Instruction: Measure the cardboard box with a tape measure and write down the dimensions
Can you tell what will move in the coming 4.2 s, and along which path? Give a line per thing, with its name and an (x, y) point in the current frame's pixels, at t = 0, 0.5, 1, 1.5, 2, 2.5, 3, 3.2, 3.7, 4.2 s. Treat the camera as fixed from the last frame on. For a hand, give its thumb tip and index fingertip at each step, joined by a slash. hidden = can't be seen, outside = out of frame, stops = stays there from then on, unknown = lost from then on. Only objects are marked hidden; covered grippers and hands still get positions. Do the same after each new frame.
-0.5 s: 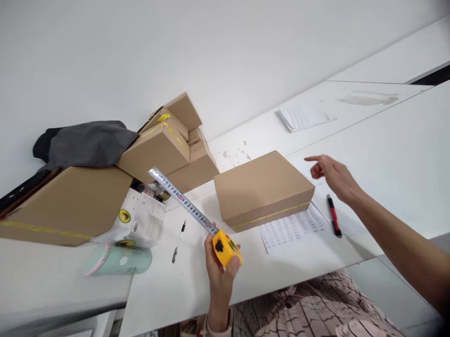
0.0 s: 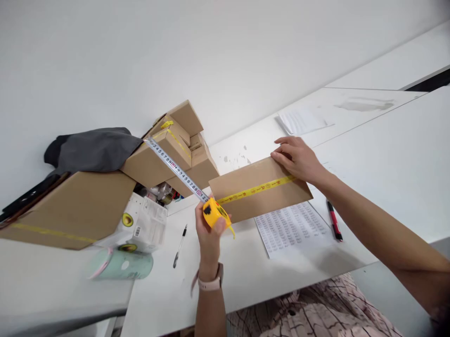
yellow tape measure: (216, 214) (294, 249) (290, 242) (279, 222) (273, 241) (279, 283) (291, 285) (295, 284) (234, 200) (241, 197)
left hand: (224, 216)/(212, 202) (318, 267)/(291, 234) (309, 256)/(283, 225) (292, 230)/(274, 208) (286, 254)/(262, 219) (295, 310)/(273, 256) (305, 314)/(281, 257) (308, 309)/(288, 261) (244, 209)/(231, 189) (262, 220)/(243, 189)
right hand: (272, 153)/(272, 157) (268, 152)/(253, 148) (267, 154)/(251, 157) (267, 152)/(251, 156) (266, 156)/(256, 156) (311, 216)/(297, 199) (316, 246)/(308, 241) (306, 258)/(301, 255) (323, 216)/(327, 210) (322, 220)/(326, 214)

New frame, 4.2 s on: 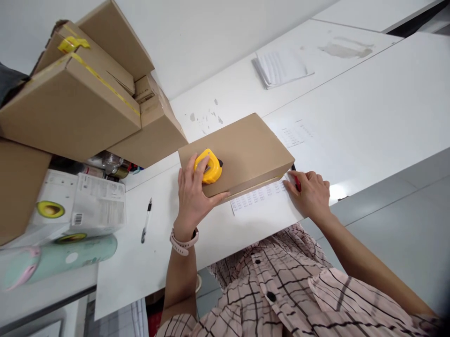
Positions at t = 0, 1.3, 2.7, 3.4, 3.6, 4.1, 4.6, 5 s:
red and black pen: (297, 181) (301, 168) (312, 208) (301, 208) stops
printed paper sheet: (258, 197) (260, 187) (259, 205) (256, 204) stops
left hand: (231, 191)/(208, 157) (233, 208)/(241, 202) (282, 233)/(287, 219) stops
right hand: (286, 181)/(290, 174) (298, 176)/(294, 172) (304, 200)/(303, 204) (273, 202)/(282, 206) (273, 205)/(284, 212) stops

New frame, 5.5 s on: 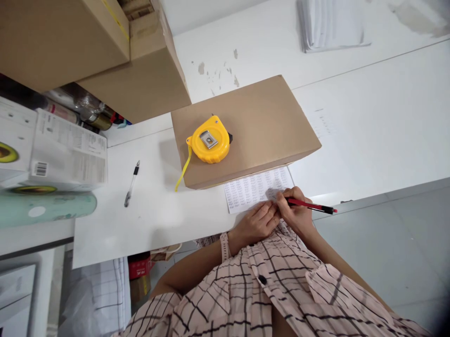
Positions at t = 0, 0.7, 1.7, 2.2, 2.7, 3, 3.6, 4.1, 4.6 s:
yellow tape measure: (210, 140) (210, 140) (210, 140) (210, 140) (210, 140) (210, 140) (256, 201) (229, 200) (132, 157)
red and black pen: (309, 205) (312, 209) (310, 211) (313, 213) (333, 181) (367, 188) stops
printed paper sheet: (257, 189) (258, 191) (257, 192) (257, 192) (272, 213) stops
left hand: (273, 222)/(281, 212) (273, 221)/(281, 211) (272, 221)/(281, 211) (272, 221)/(281, 211) (276, 222)/(280, 214) (248, 190)/(248, 171) (276, 226)/(246, 157) (233, 220)/(218, 163) (108, 151)/(121, 140)
right hand: (277, 193)/(284, 202) (278, 193)/(286, 202) (278, 192)/(287, 202) (281, 191)/(289, 202) (321, 170)/(312, 156) (321, 166)/(313, 157) (338, 186)/(302, 172) (311, 188)/(278, 175) (306, 86)/(312, 91)

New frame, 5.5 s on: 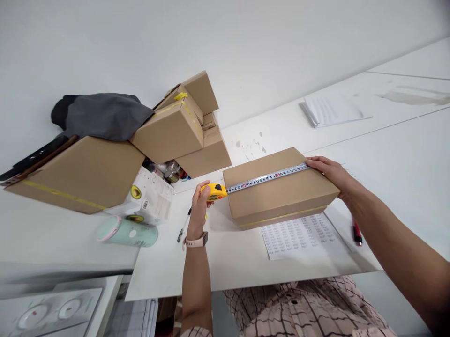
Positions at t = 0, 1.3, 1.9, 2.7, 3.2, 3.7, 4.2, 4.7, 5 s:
cardboard box with yellow tape stripe: (278, 188) (276, 192) (275, 193) (276, 187) (268, 173) (265, 171) (264, 171) (263, 172) (264, 175)
yellow tape measure: (214, 192) (319, 246) (331, 254) (229, 232) (280, 231) (300, 240) (296, 223) (290, 210) (291, 222)
left hand: (209, 185)/(211, 182) (332, 247)/(321, 230) (349, 253)/(328, 236) (235, 235)/(224, 213) (297, 245)/(277, 215) (320, 255)/(299, 227) (317, 234)/(293, 207) (312, 214)/(291, 196) (312, 233)/(288, 204)
right hand: (303, 161)/(303, 163) (261, 154)/(266, 158) (262, 156)/(271, 162) (316, 173)/(306, 167) (284, 134)/(276, 139) (283, 137)/(263, 136) (282, 137)/(263, 140) (282, 137)/(264, 141) (279, 139)/(266, 135)

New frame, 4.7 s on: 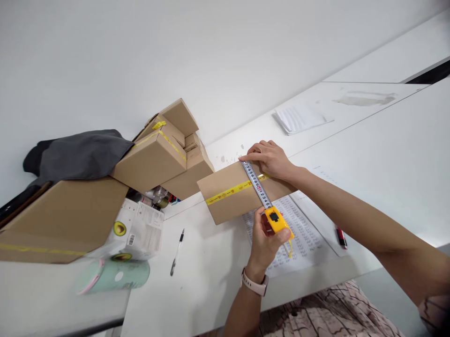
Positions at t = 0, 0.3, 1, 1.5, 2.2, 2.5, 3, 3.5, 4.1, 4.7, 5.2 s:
cardboard box with yellow tape stripe: (245, 188) (246, 191) (253, 194) stops
yellow tape measure: (276, 224) (279, 236) (294, 305) (291, 300) (229, 201) stops
red and black pen: (341, 236) (341, 236) (341, 236) (341, 236) (338, 219) (347, 252) (327, 249) (336, 247) (332, 245) (328, 245) (328, 242)
left hand: (291, 229)/(273, 210) (295, 249)/(272, 219) (311, 336)/(294, 279) (301, 320)/(284, 271) (240, 212)/(230, 196) (333, 297)/(320, 267) (326, 287)/(323, 264) stops
right hand: (254, 155)/(239, 160) (251, 158)/(240, 155) (346, 244)/(323, 234) (316, 260)/(309, 254) (349, 225)/(340, 214) (349, 243)/(345, 246) (315, 245)/(318, 243) (314, 246)/(327, 256) stops

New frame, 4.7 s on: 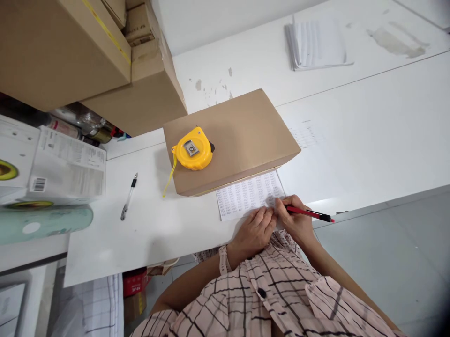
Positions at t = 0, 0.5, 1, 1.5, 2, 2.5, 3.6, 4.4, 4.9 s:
yellow tape measure: (193, 150) (193, 150) (193, 150) (193, 150) (193, 150) (193, 150) (193, 150) (217, 202) (132, 169)
red and black pen: (307, 213) (309, 212) (312, 214) (314, 213) (312, 212) (311, 212) (322, 201) stops
left hand: (270, 228)/(275, 214) (269, 228)/(275, 214) (270, 228)/(275, 214) (271, 228)/(275, 214) (271, 228)/(275, 214) (271, 228)/(275, 214) (225, 188)/(214, 168) (218, 230)/(200, 176) (103, 165)/(114, 155)
right hand: (276, 200)/(282, 209) (277, 199)/(283, 209) (278, 198)/(284, 209) (280, 197)/(286, 207) (279, 198)/(285, 208) (279, 197)/(285, 208) (311, 180)/(301, 166) (295, 191)/(276, 183) (273, 104)/(277, 108)

